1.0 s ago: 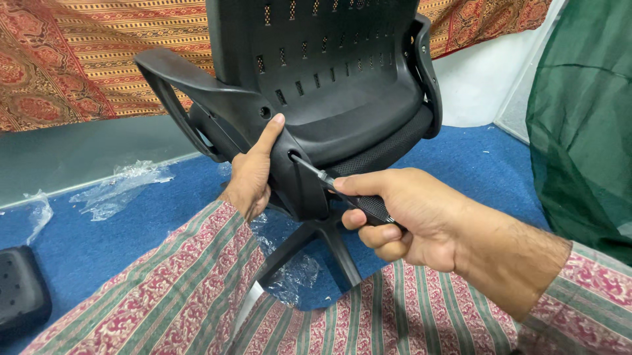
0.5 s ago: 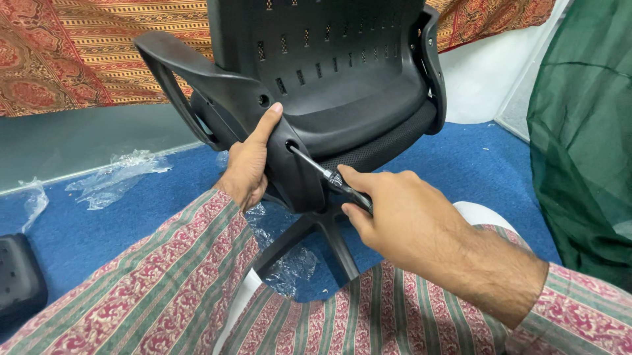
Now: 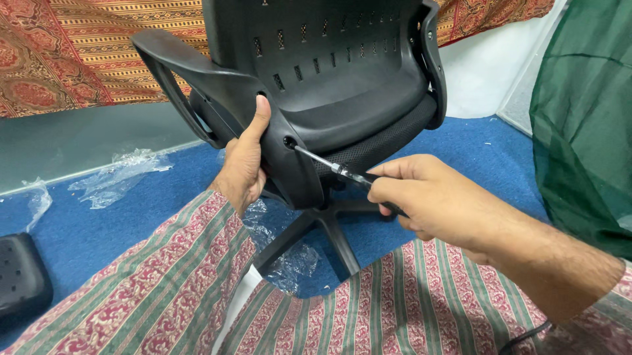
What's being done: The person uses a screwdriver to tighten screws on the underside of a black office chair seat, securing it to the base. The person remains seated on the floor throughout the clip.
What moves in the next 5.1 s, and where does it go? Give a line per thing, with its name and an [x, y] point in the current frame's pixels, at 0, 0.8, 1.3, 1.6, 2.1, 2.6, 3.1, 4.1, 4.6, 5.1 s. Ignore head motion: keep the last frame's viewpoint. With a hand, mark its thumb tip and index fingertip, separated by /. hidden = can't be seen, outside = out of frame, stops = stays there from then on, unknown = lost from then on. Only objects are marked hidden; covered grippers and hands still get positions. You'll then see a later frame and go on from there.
black-handled screwdriver: [354, 177] [341, 180] [339, 176] [339, 185] [340, 180] [337, 175] [341, 176] [312, 128] [313, 131] [315, 135]
left hand: [259, 98]/[278, 119] [249, 100]/[256, 111] [256, 101]/[264, 118] [259, 102]/[265, 118] [259, 102]/[264, 119] [261, 103]/[270, 116] [247, 71]/[167, 58] [245, 61]/[234, 30] [250, 67]/[240, 38] [252, 73]/[248, 30]
right hand: [376, 199]/[369, 202] [358, 194]/[346, 188] [352, 183]/[339, 187] [355, 192]/[344, 202] [355, 186]/[348, 199] [351, 178]/[341, 188] [364, 181]/[343, 181] [312, 155]/[315, 156] [297, 154]/[310, 159] [303, 159]/[317, 163]

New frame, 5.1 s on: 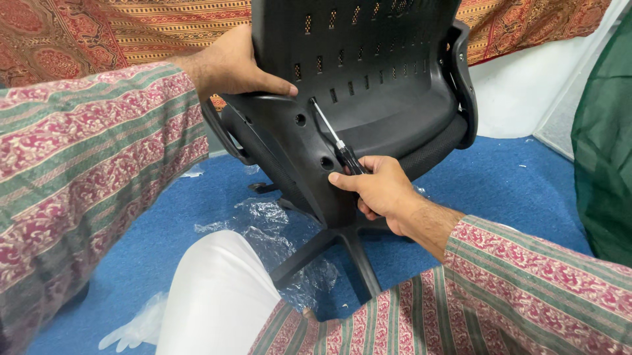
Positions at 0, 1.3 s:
black-handled screwdriver: [346, 155] [406, 152]
right hand: [333, 177]/[347, 182] [382, 156]/[387, 165]

